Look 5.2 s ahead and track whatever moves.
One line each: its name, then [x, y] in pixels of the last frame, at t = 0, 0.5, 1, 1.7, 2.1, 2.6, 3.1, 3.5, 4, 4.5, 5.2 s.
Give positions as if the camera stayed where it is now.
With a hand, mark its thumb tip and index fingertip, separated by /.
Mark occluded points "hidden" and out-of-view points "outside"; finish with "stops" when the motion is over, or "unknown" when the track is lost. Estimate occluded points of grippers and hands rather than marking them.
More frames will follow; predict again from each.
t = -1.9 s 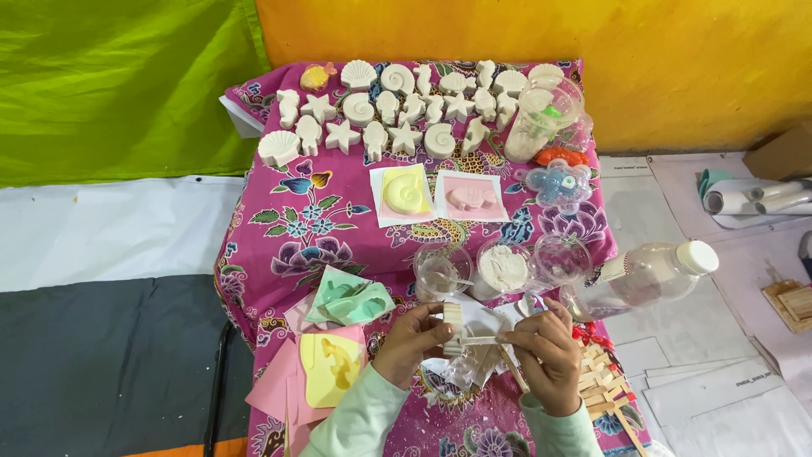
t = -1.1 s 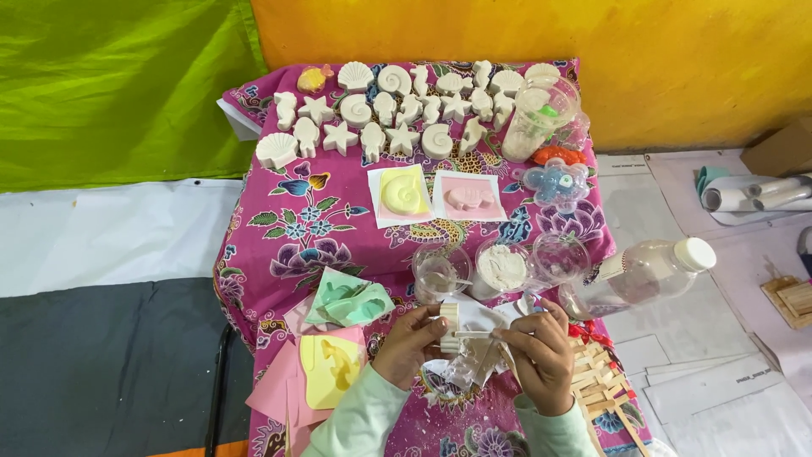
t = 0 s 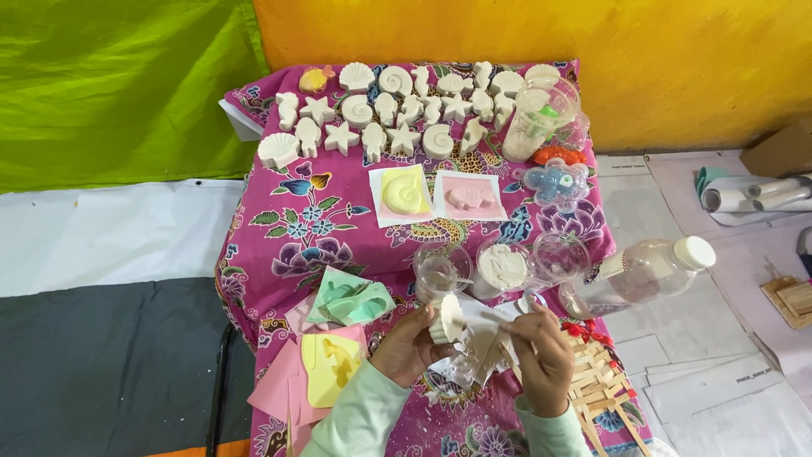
white plaster scallop shell: [447, 320] [450, 333] [462, 344] [454, 338] [455, 337] [454, 336] [458, 334] [456, 333] [457, 328] [455, 322] [450, 316]
wooden popsicle stick: [490, 322] [484, 341] [489, 332] [480, 338] [478, 344] [478, 346] [486, 333] [486, 335] [488, 333] [484, 339] [483, 342]
left hand: [428, 310]/[450, 308] [437, 354]/[454, 303] [447, 375]/[461, 320] [445, 372]/[456, 311] [446, 371]/[454, 309] [445, 369]/[451, 308] [453, 367]/[456, 314] [453, 364]/[457, 315] [453, 361]/[457, 307] [453, 353]/[453, 303] [449, 345]/[446, 297]
right hand: [511, 331]/[503, 333] [497, 352]/[492, 343] [505, 351]/[499, 339] [491, 355]/[488, 343] [490, 357]/[485, 347] [487, 355]/[485, 348] [505, 347]/[501, 339] [506, 352]/[500, 341] [507, 350]/[504, 341] [501, 351]/[499, 343] [509, 356]/[500, 347]

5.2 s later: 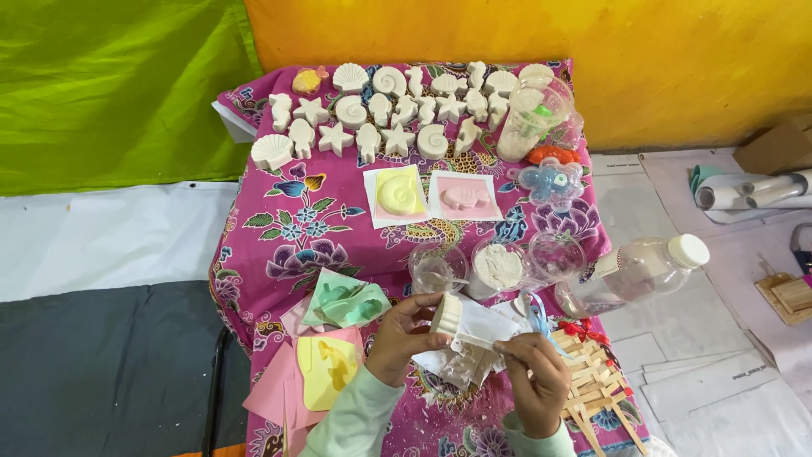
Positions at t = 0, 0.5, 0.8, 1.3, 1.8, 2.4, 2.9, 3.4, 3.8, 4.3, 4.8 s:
white plaster scallop shell: [447, 316] [440, 332] [435, 341] [458, 337] [460, 336] [410, 298] [372, 248] [302, 173] [304, 171] [301, 169] [298, 166]
wooden popsicle stick: [480, 341] [475, 368] [476, 372] stops
left hand: [446, 346]/[442, 297] [424, 347]/[442, 303] [409, 354]/[445, 305] [469, 355]/[450, 315] [441, 366]/[406, 289] [410, 318]/[376, 287] [335, 286]/[319, 270] [303, 285]/[283, 274] [312, 281]/[298, 269] [319, 278]/[299, 269] [323, 282]/[332, 278]
right hand: [506, 355]/[497, 346] [495, 378]/[488, 370] [495, 376]/[490, 368] [460, 380]/[473, 336] [469, 356]/[473, 324] [418, 334]/[436, 269] [373, 264]/[375, 223] [309, 190]/[294, 158] [309, 186]/[297, 157] [305, 191]/[304, 160] [461, 247]/[474, 243]

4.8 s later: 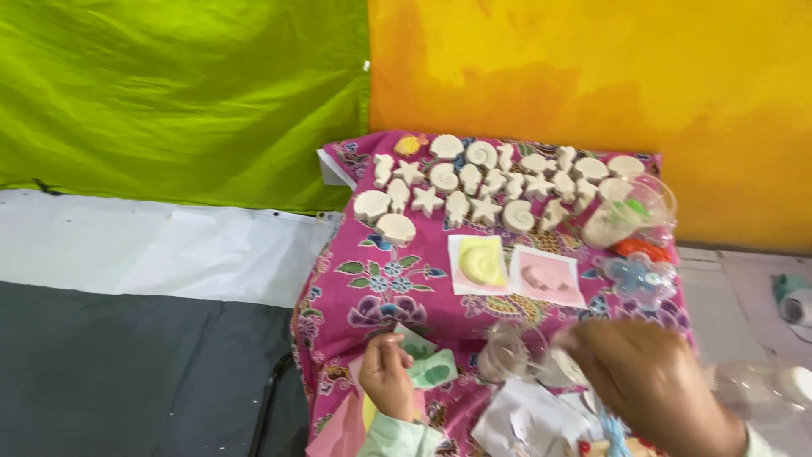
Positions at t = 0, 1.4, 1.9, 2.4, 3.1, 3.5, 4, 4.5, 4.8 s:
left hand: [392, 341]/[402, 339] [401, 340]/[407, 337] [398, 339]/[405, 335] [407, 337]/[406, 333] [405, 335]/[404, 332] [403, 333]/[404, 331] [399, 334]/[394, 328] [439, 347]/[429, 333] [544, 411]/[490, 325]
right hand: [566, 348]/[578, 346] [538, 305]/[538, 273] [549, 285]/[544, 274] [602, 306]/[588, 289] [481, 303]/[476, 264] [477, 301]/[474, 257] [482, 286]/[478, 245] [608, 401]/[604, 388] outside/[642, 448]

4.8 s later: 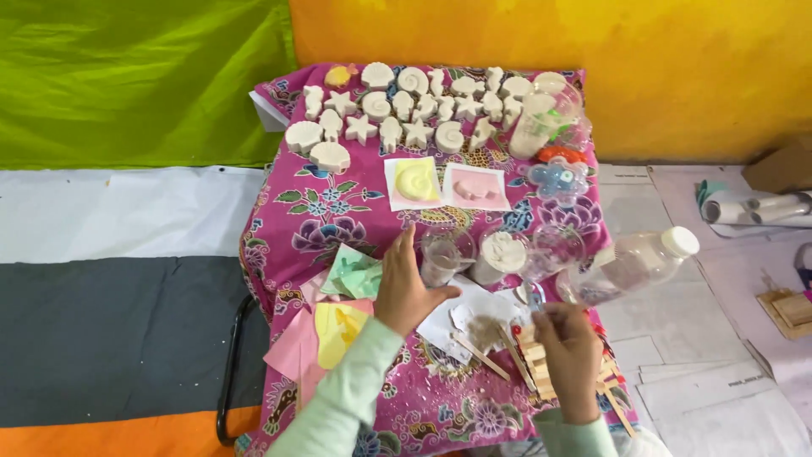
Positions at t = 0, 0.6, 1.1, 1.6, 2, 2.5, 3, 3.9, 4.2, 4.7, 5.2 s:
clear plastic mixing cup: [444, 255] [446, 276] [436, 277] [445, 270] stops
clear plastic spoon: hidden [505, 253] [500, 256] [502, 257] [502, 256] [465, 282] [470, 282] [501, 257] [502, 255] [461, 279] [498, 255]
left hand: [464, 294]/[411, 226] [470, 302]/[421, 246] [462, 298]/[414, 245] [468, 291]/[424, 242] [467, 293]/[419, 240] [462, 295]/[411, 235] stops
right hand: [538, 318]/[544, 310] [517, 255]/[517, 245] [522, 262]/[524, 256] [544, 265]/[536, 263] [559, 269]/[548, 264] [552, 266]/[540, 262] [521, 278]/[517, 274] [550, 265]/[541, 263] [563, 268]/[554, 265] [493, 281]/[482, 288] [518, 262]/[518, 256]

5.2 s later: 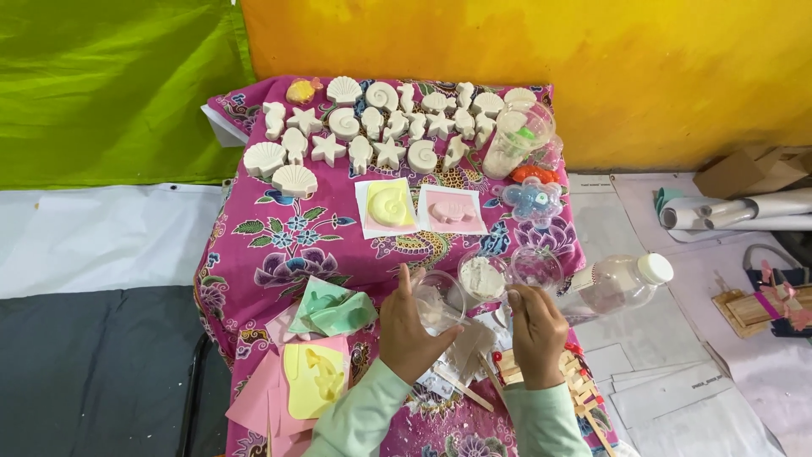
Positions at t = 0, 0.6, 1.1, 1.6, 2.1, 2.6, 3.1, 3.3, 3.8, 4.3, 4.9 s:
clear plastic mixing cup: [436, 300] [438, 300] [441, 298] [437, 297] [436, 295] [436, 294] [430, 297] [426, 299] [422, 315] [431, 386] [434, 384]
clear plastic spoon: [491, 286] [492, 283] [495, 283] [491, 284] [493, 285] [489, 291] [470, 313] [492, 286] hidden hidden hidden
clear plastic bottle: [606, 287] [606, 287] [606, 287] [606, 287] [606, 287] [606, 287] [606, 287] [606, 287] [606, 287] [600, 282] [665, 307]
white bottle cap: [655, 269] [655, 269] [655, 269] [655, 269] [655, 269] [655, 269] [655, 269] [655, 269] [655, 269] [646, 260] [699, 287]
left hand: [460, 329]/[405, 266] [464, 329]/[407, 267] [470, 325]/[412, 268] [468, 325]/[411, 268] [466, 323]/[408, 266] [464, 323]/[404, 263] [452, 322]/[392, 262] [457, 326]/[383, 266] [453, 349]/[375, 278] [459, 423]/[396, 341] [450, 426]/[388, 363]
right hand: [513, 294]/[512, 287] [515, 288]/[515, 284] [532, 291]/[526, 285] [550, 294]/[540, 291] [552, 291]/[542, 289] [559, 292]/[546, 288] [514, 309]/[505, 306] [511, 291]/[511, 282] [535, 315]/[560, 292] [574, 313]/[644, 274] [625, 317]/[705, 291]

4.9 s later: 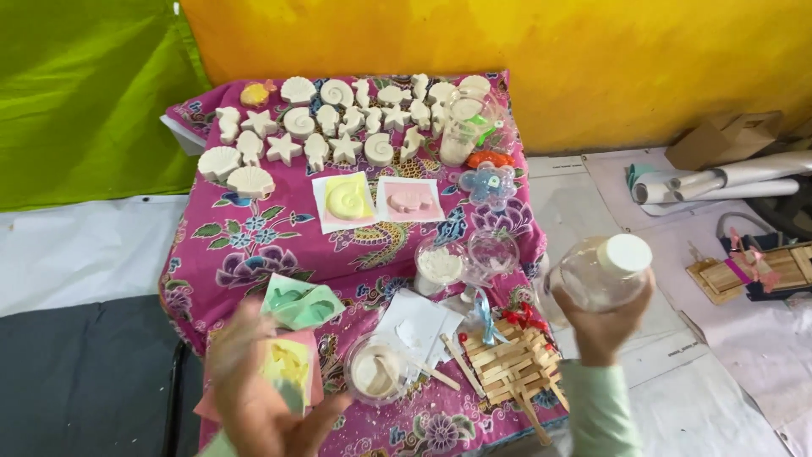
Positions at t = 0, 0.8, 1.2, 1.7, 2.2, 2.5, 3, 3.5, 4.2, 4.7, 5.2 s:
clear plastic mixing cup: [377, 369] [377, 369] [377, 369] [377, 369] [363, 355] [367, 354] [372, 356] [371, 356] [372, 357] [372, 357] hidden
clear plastic bottle: [596, 275] [504, 404] [470, 365] [465, 365] [460, 357] [460, 356] [458, 356] stops
white bottle cap: [625, 254] [507, 375] [439, 373] [367, 371] [307, 370] [311, 365] [316, 364] [316, 363] [316, 364] [316, 365] [384, 343]
left hand: [348, 396]/[270, 338] [509, 408]/[498, 344] [448, 298]/[408, 301] [320, 338]/[306, 366] [306, 347]/[320, 376] [310, 343]/[325, 370] [317, 344]/[322, 370] [319, 344]/[321, 371] [317, 345]/[323, 370] [316, 345]/[337, 362] [386, 353]/[376, 344]
right hand: [558, 288]/[628, 256] [507, 442]/[511, 332] [465, 406]/[483, 322] [465, 407]/[462, 328] [466, 398]/[456, 318] [462, 397]/[454, 315] [467, 395]/[451, 319] [461, 396]/[446, 319] [465, 394]/[446, 323] [463, 397]/[451, 318] [449, 410]/[457, 321]

